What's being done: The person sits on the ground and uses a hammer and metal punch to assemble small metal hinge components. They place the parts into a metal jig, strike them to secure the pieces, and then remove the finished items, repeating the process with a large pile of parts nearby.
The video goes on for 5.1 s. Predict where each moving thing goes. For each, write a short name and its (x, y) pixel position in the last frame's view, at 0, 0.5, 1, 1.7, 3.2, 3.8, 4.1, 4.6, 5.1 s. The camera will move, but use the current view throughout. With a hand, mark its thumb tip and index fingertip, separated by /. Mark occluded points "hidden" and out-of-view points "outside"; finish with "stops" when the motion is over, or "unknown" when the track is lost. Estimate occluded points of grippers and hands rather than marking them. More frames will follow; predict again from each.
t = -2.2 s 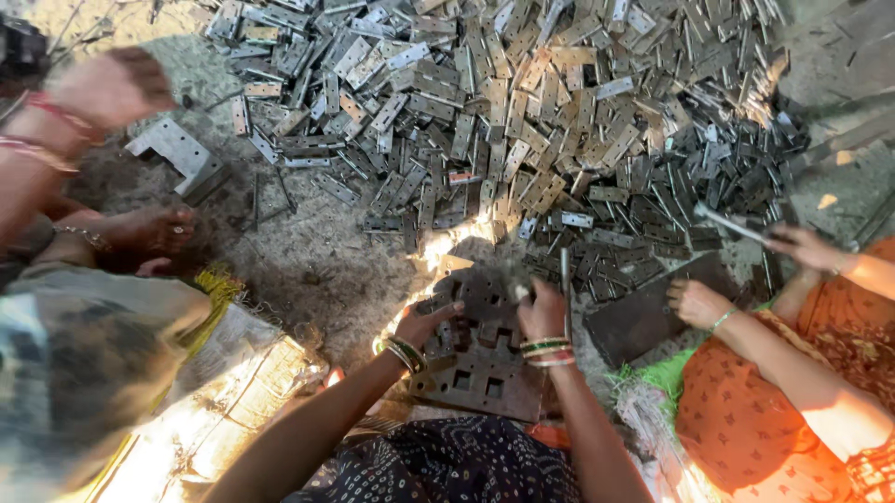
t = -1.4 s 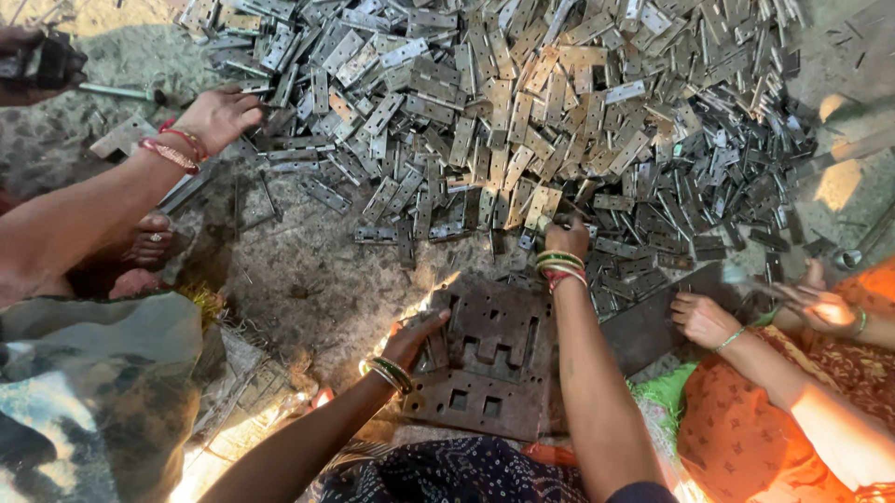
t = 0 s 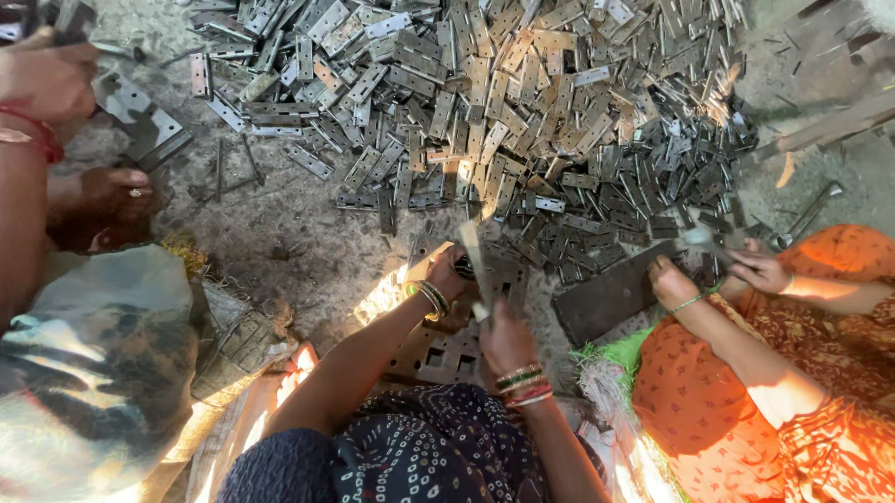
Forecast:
steel striking rod: (477, 268) (474, 278) (494, 258) (480, 265) (509, 260) (496, 260) (509, 265) (487, 269) (480, 267)
right hand: (490, 304)/(503, 302) (480, 316)/(487, 320) (490, 304)/(492, 304) (489, 307)/(501, 309) (491, 308)/(502, 308) (493, 303)/(502, 303) (496, 300)/(508, 306) (484, 312)/(499, 311) (476, 316)/(491, 323)

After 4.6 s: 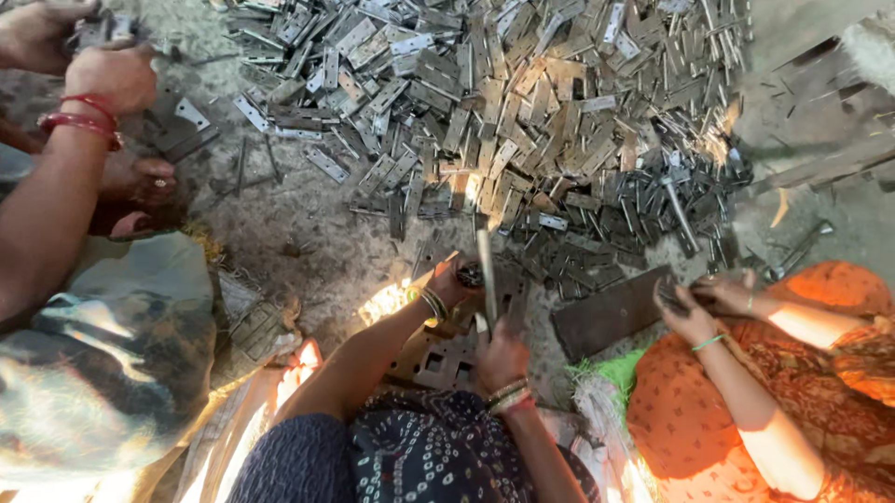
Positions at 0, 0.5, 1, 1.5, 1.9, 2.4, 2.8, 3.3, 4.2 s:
steel striking rod: (488, 279) (482, 277) (549, 302) (537, 324) (547, 319) (541, 318) (542, 309) (541, 317) (495, 279)
bundle of dark metal hinges: (470, 277) (465, 274) (458, 264) (436, 265) (477, 245) (526, 221) hidden hidden hidden
single metal hinge: hidden hidden hidden hidden hidden hidden hidden (491, 251) (471, 244)
left hand: (495, 288)/(488, 254) (492, 286)/(485, 260) (486, 256)/(487, 254) (469, 260)/(456, 245) unknown
right hand: (483, 321)/(497, 321) (475, 324)/(489, 332) (533, 330)/(543, 334) (655, 273)/(672, 276) (522, 351)/(541, 350) (522, 353)/(539, 346) (527, 347)/(538, 337) (530, 350)/(547, 345) (498, 302)/(507, 282)

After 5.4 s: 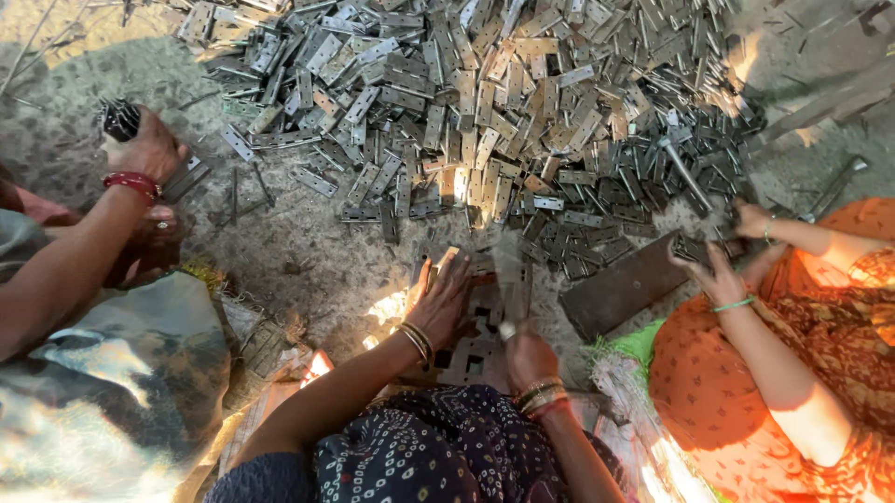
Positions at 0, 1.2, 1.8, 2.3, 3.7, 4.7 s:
steel striking rod: (510, 286) (533, 318) (517, 324) (533, 320) (536, 261) (486, 252)
left hand: (477, 325)/(471, 276) (465, 298)/(466, 276) (466, 269)/(449, 267) (461, 291)/(455, 276) (478, 265)/(482, 254) (475, 246)/(490, 244)
right hand: (510, 330)/(521, 330) (531, 366)/(535, 361) (512, 370)/(522, 366) (526, 356)/(529, 357) (520, 312)/(526, 316) (490, 295)/(502, 298)

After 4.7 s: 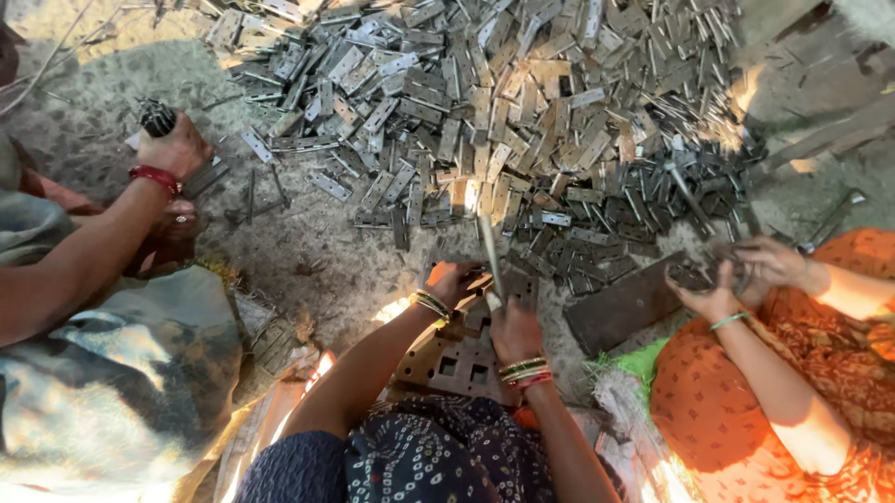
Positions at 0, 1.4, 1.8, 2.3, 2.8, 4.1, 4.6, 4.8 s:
steel striking rod: (492, 263) (542, 318) (541, 312) (543, 302) stops
stack of hinges with protruding pins: hidden hidden hidden (453, 266) (447, 278) (436, 271) (431, 286) (430, 283)
left hand: (481, 257)/(495, 256) (416, 223)/(394, 212) (408, 225)/(393, 217) (479, 265)/(463, 260) (470, 276)/(462, 280) (438, 256)/(439, 259) (442, 269)/(434, 269) (443, 265)/(432, 268)
right hand: (494, 305)/(505, 309) (538, 355)/(556, 348) (530, 342)/(543, 331) (495, 279)/(499, 257) (510, 294)/(517, 269) (540, 266)/(532, 247) (536, 245)/(543, 231) (564, 267)/(589, 250)

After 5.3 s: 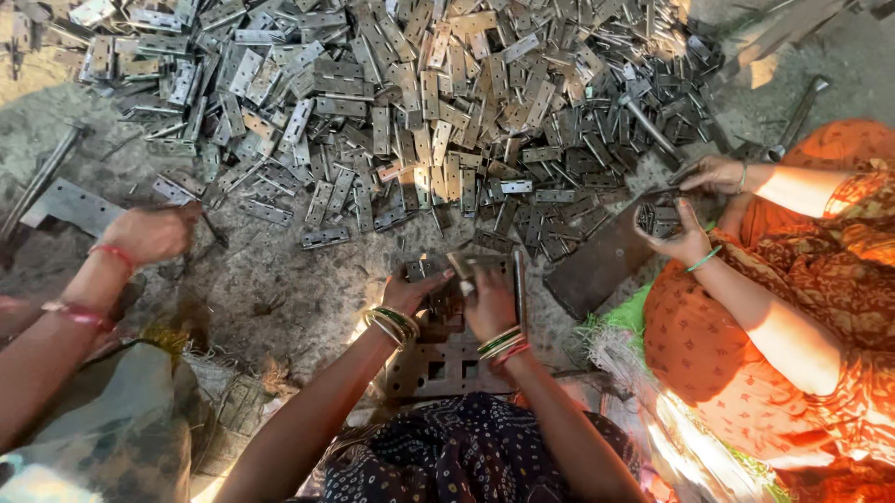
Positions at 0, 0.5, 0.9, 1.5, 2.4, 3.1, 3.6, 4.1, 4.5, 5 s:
stack of hinges with protruding pins: (427, 272) (423, 273) (421, 283) (411, 292) (430, 271) (424, 277) (411, 275) (411, 279) (420, 282) (401, 273)
left hand: (441, 268)/(414, 255) (442, 280)/(414, 259) (413, 264)/(416, 264) (417, 277)/(408, 274) (450, 265)/(426, 256) (437, 259)/(419, 255) (408, 253)/(412, 256) (409, 256)/(413, 256) (424, 264)/(430, 266) (408, 259)/(392, 254)
right hand: (470, 292)/(475, 262) (461, 295)/(457, 282) (460, 291)/(454, 283) (491, 237)/(478, 217) (470, 293)/(473, 264) (476, 277)/(469, 271) (465, 195)/(482, 177) (497, 273)/(495, 245) (493, 277)/(490, 258) (451, 185)/(459, 170)

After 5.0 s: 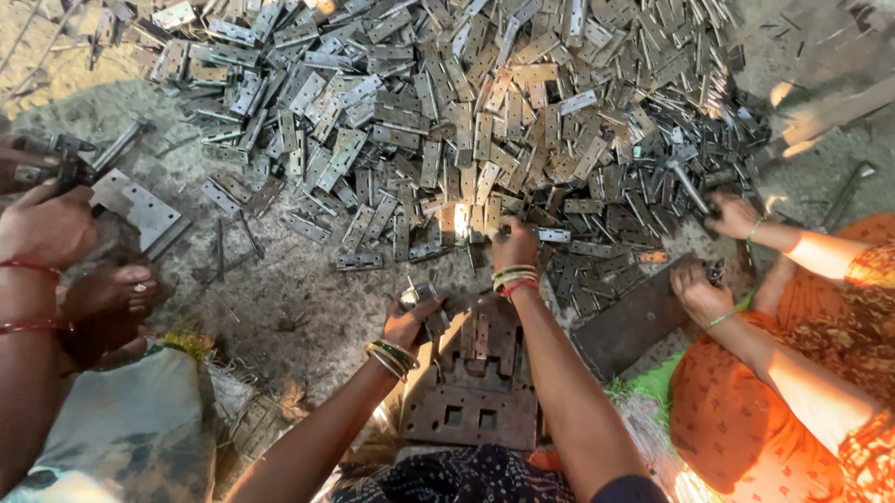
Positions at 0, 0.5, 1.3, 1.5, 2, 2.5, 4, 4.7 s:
stack of hinges with protruding pins: (427, 310) (429, 314) (447, 316) (446, 317) (439, 311) (448, 327) (437, 324) (436, 326)
left hand: (437, 298)/(419, 288) (438, 306)/(416, 299) (465, 314)/(428, 305) (459, 303)/(455, 297) (417, 276)/(433, 290) (438, 297)/(440, 301) (443, 312)/(432, 296) (440, 307)/(445, 303)
right hand: (489, 229)/(499, 216) (552, 284)/(559, 258) (484, 325)/(480, 314) (489, 319)/(481, 307) (474, 220)/(487, 203) (532, 271)/(531, 244) (528, 281)/(538, 272) (518, 254)/(516, 234)

